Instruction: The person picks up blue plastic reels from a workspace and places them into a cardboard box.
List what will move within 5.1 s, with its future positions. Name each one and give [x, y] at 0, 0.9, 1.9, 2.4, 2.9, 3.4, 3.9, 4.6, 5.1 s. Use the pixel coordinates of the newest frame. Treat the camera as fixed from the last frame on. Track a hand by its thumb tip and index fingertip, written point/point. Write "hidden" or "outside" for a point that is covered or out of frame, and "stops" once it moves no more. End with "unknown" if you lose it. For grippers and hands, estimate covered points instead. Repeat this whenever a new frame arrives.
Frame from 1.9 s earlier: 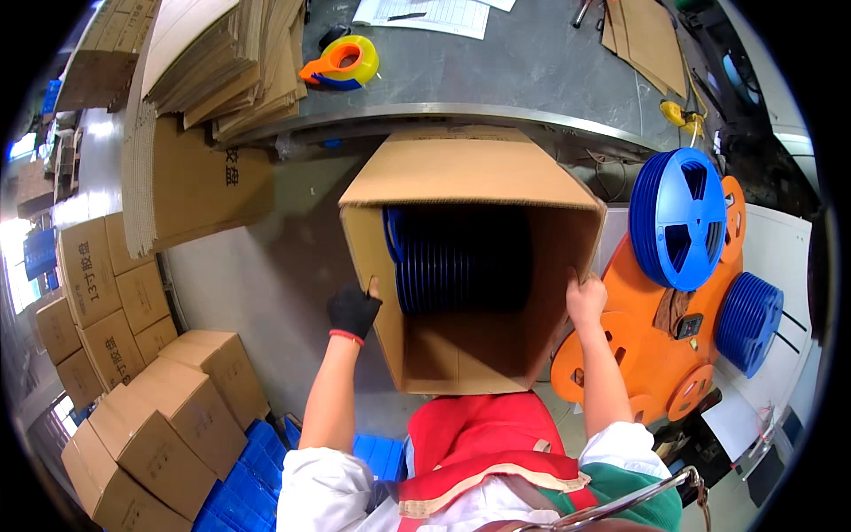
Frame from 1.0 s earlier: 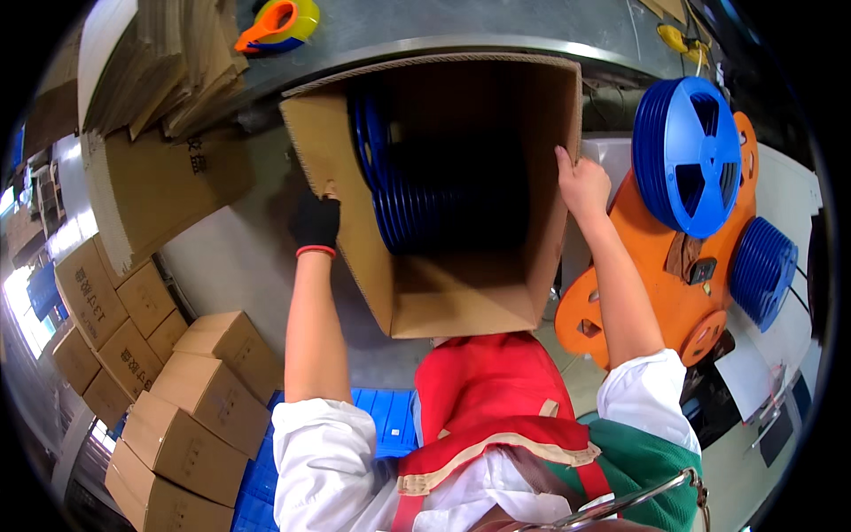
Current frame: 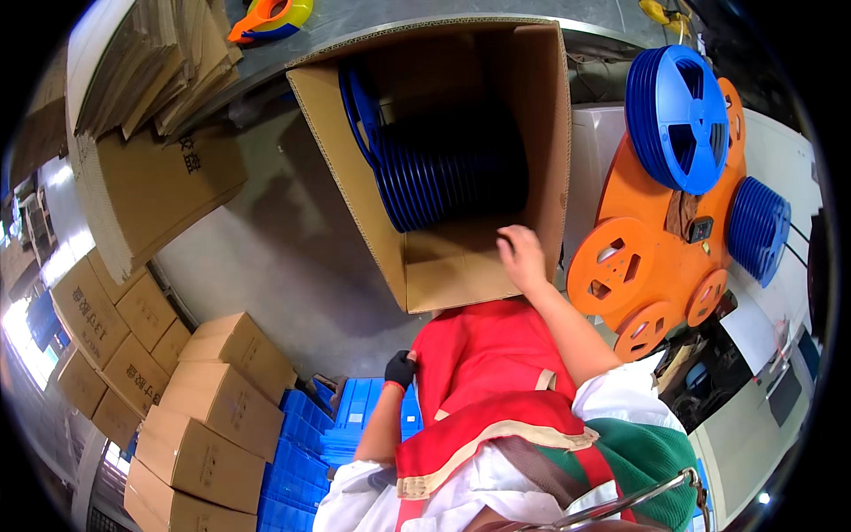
blue plastic reel: hidden [450, 180] [570, 157] [525, 160] [516, 153] hidden hidden hidden hidden
blue plastic reel: [693, 120] [693, 120] [693, 120] [693, 120] [693, 120] [693, 120] [691, 123] [689, 205] [654, 173]
left hand: [413, 349]/[412, 354] [462, 305]/[461, 298] [530, 188]/[532, 179] [503, 233]/[504, 215] [454, 349]/[455, 341] [450, 348]/[449, 342] [472, 333]/[465, 324] [517, 224]/[569, 204] [474, 281]/[505, 223]
right hand: [503, 240]/[504, 231] [456, 219]/[461, 227] [608, 216]/[614, 234] [530, 207]/[534, 205] [507, 199]/[517, 180] [645, 169]/[662, 157] [646, 162]/[658, 153] [700, 239]/[694, 240] [641, 150]/[650, 141]

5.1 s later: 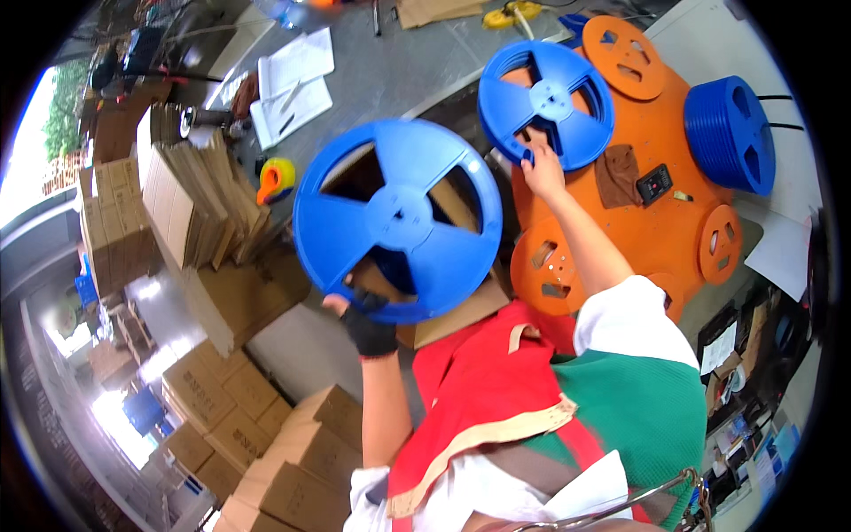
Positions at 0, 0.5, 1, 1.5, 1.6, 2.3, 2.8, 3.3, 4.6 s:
blue plastic reel: [399, 219] [387, 270] [393, 269] hidden hidden hidden hidden hidden hidden
blue plastic reel: [548, 101] [501, 111] [411, 229] [402, 306] [405, 317] hidden hidden hidden hidden
blue plastic reel: hidden [555, 103] [555, 103] [555, 103] [550, 105] [437, 238] [424, 305] [437, 300] hidden
blue plastic reel: hidden hidden hidden hidden hidden [547, 109] [541, 116] [449, 213] hidden
blue plastic reel: hidden hidden hidden hidden hidden hidden hidden [545, 118] [413, 280]
left hand: [322, 303]/[348, 279] [326, 313]/[349, 298] [327, 302]/[370, 270] [341, 333]/[362, 320] [343, 334]/[363, 320] [354, 323]/[370, 299] [349, 338]/[368, 325] [379, 312]/[391, 289] [353, 362]/[371, 337]
right hand: [523, 162]/[532, 147] [547, 171]/[545, 164] [514, 208]/[495, 226] [528, 169]/[540, 153] [520, 171]/[529, 157] [500, 209]/[497, 209] [526, 174]/[531, 159] [541, 222]/[529, 225] [502, 252]/[483, 259]

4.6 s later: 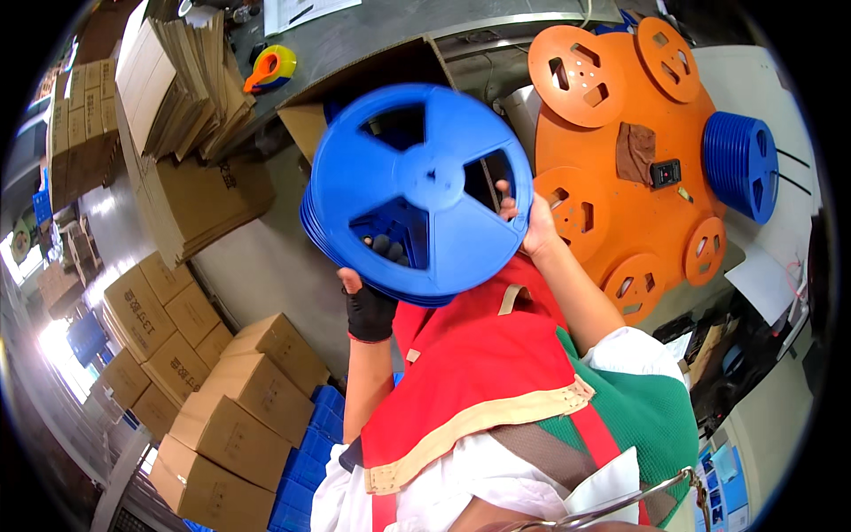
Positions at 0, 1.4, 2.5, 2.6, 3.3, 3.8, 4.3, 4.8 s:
bunch of blue reels: hidden [373, 140] [340, 133] stops
small bunch of blue reels: hidden [329, 262] [326, 236] [358, 226] [379, 141] [380, 142] [369, 123] [369, 123]
left hand: [345, 268]/[369, 242] [399, 349]/[405, 327] [394, 332]/[409, 309] [401, 310]/[417, 286] [414, 297]/[408, 288] [430, 320]/[427, 316] [445, 324]/[445, 322] [444, 326]/[445, 325]
right hand: [523, 183]/[503, 184] [349, 157]/[359, 143] [420, 193]/[418, 208] [433, 243]/[433, 251] [380, 166]/[382, 158] [406, 159]/[406, 166] [424, 188]/[427, 179] [428, 186]/[432, 183]

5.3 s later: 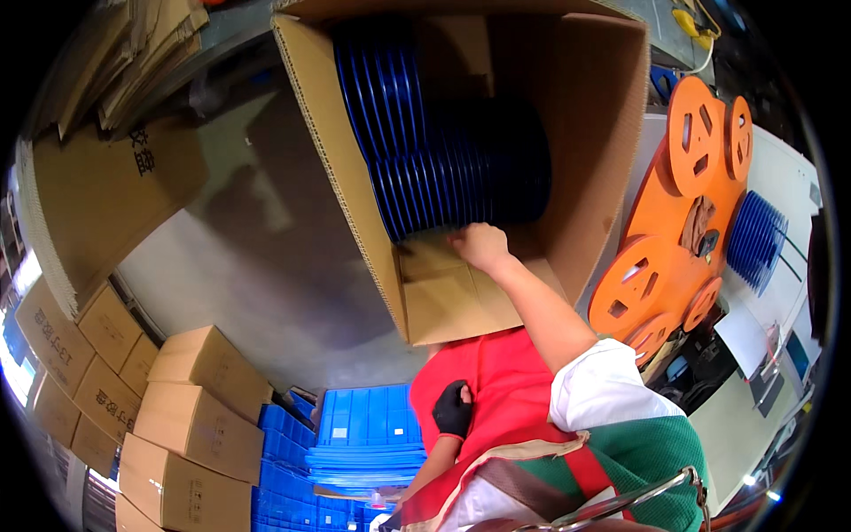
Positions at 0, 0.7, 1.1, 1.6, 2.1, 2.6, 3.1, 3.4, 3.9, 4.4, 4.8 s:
stack of blue reels: [757, 241] [757, 241] [757, 241] [757, 241] [757, 241] [754, 234] [763, 244] [740, 158] [709, 142] [753, 187] [753, 187]
blue plastic reel: hidden hidden hidden hidden hidden hidden hidden hidden hidden [753, 230] [701, 224]
left hand: [466, 387]/[464, 384] [393, 376]/[390, 369] [374, 361]/[373, 357] [461, 344]/[455, 338] [501, 396]/[490, 390] [487, 427]/[476, 425] [496, 425]/[486, 423] [494, 423]/[485, 418] [430, 416]/[428, 416] [533, 331]/[534, 287] [627, 381]/[628, 303]
right hand: [449, 241]/[463, 239] outside unknown

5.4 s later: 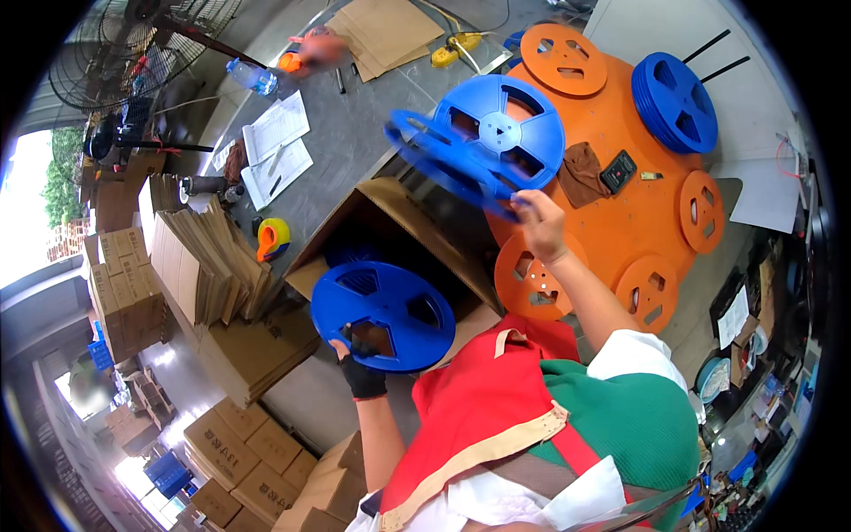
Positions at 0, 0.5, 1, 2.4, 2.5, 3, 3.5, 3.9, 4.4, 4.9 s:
blue plastic reel: [452, 162] [405, 284] [388, 346] hidden hidden hidden hidden hidden hidden hidden
blue plastic reel: [500, 130] [500, 130] [495, 142] [394, 320] [397, 316] hidden hidden hidden hidden hidden
blue plastic reel: hidden hidden hidden [464, 165] [453, 194] [404, 298] [394, 335] [396, 324] hidden hidden
blue plastic reel: hidden hidden hidden [502, 134] [502, 134] [502, 134] [485, 141] [432, 210] [398, 290] [379, 321]
blue plastic reel: hidden hidden hidden hidden hidden hidden hidden [501, 136] [501, 136] [468, 161]
left hand: [329, 342]/[350, 325] [339, 331]/[354, 325] [343, 358]/[356, 346] [350, 343]/[366, 332] [350, 336]/[371, 326] [364, 344]/[370, 336] [348, 361]/[360, 353] [345, 335]/[367, 323] [367, 358]/[365, 342] [359, 366]/[360, 353]
right hand: [524, 199]/[517, 195] [486, 226]/[486, 227] [497, 206]/[501, 190] [541, 188]/[523, 188] [543, 197]/[524, 203] [493, 212]/[497, 209] [494, 199]/[501, 184] [522, 214]/[511, 221] [503, 209]/[509, 184] [523, 188]/[518, 191]

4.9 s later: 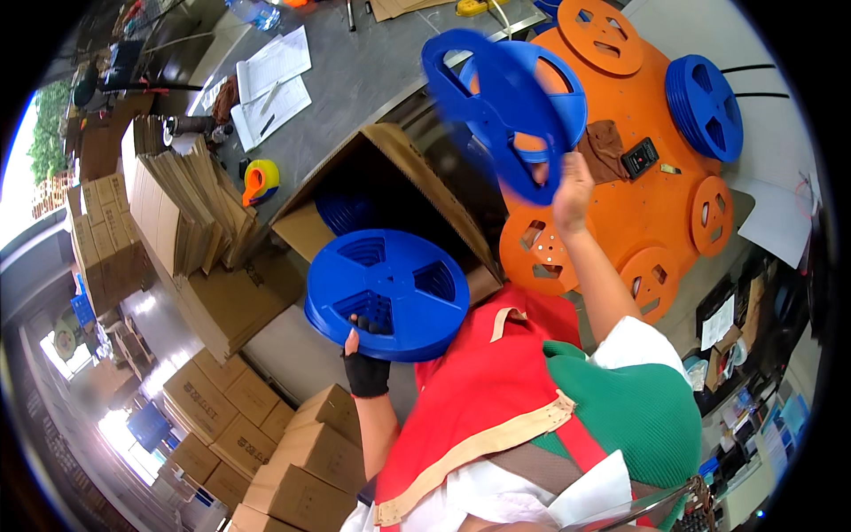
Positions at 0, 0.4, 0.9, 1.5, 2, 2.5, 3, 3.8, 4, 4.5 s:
blue plastic reel: [495, 117] [406, 275] hidden hidden hidden hidden hidden hidden hidden hidden
bunch of blue reels: hidden hidden [384, 288] [391, 276] [362, 220] [338, 222] stops
bunch of blue reels: hidden hidden [393, 314] [386, 307] [389, 312] [388, 310] [410, 292] hidden hidden hidden
left hand: [351, 331]/[354, 316] [373, 337]/[374, 318] [446, 338]/[441, 323] [433, 331]/[431, 317] [419, 344]/[418, 332] [422, 343]/[418, 327] [447, 338]/[445, 325] [439, 349]/[440, 343] [451, 358]/[452, 353] [447, 360]/[452, 356]
right hand: [555, 157]/[548, 160] [494, 230]/[483, 243] [438, 317]/[442, 289] [429, 291]/[435, 276] [388, 230]/[398, 224] [413, 242]/[420, 250] unknown

